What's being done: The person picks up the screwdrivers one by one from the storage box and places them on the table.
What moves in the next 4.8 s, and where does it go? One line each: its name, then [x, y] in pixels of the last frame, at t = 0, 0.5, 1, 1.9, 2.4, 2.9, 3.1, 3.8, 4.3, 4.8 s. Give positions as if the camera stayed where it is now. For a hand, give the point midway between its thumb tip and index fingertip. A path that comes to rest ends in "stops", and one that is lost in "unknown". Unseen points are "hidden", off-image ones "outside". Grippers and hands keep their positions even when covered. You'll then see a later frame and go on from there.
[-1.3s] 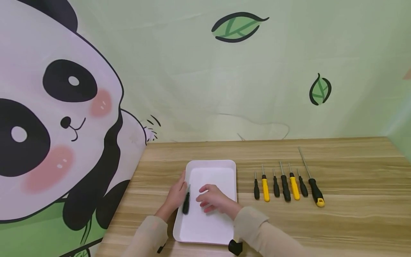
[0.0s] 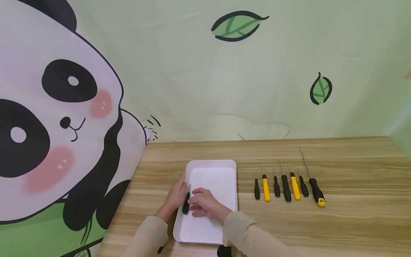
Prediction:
small black screwdriver: [186, 202] [186, 203] [184, 206] [185, 207] [190, 202] [195, 199] [196, 199] [206, 192] [214, 189] [225, 183]
right hand: [189, 192] [188, 193] [185, 198] [184, 201] [189, 195] [193, 192] [194, 192] [203, 186] [211, 183] [221, 178]

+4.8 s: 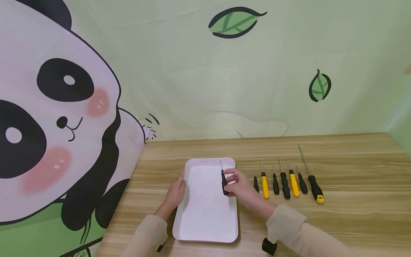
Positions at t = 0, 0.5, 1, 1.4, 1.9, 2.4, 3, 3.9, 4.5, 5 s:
small black screwdriver: [224, 181] [237, 176] [248, 172] [253, 173] [250, 176] [247, 178] [244, 180] [240, 183] stops
right hand: [220, 176] [231, 170] [242, 167] [246, 167] [244, 170] [241, 172] [238, 174] [234, 177] stops

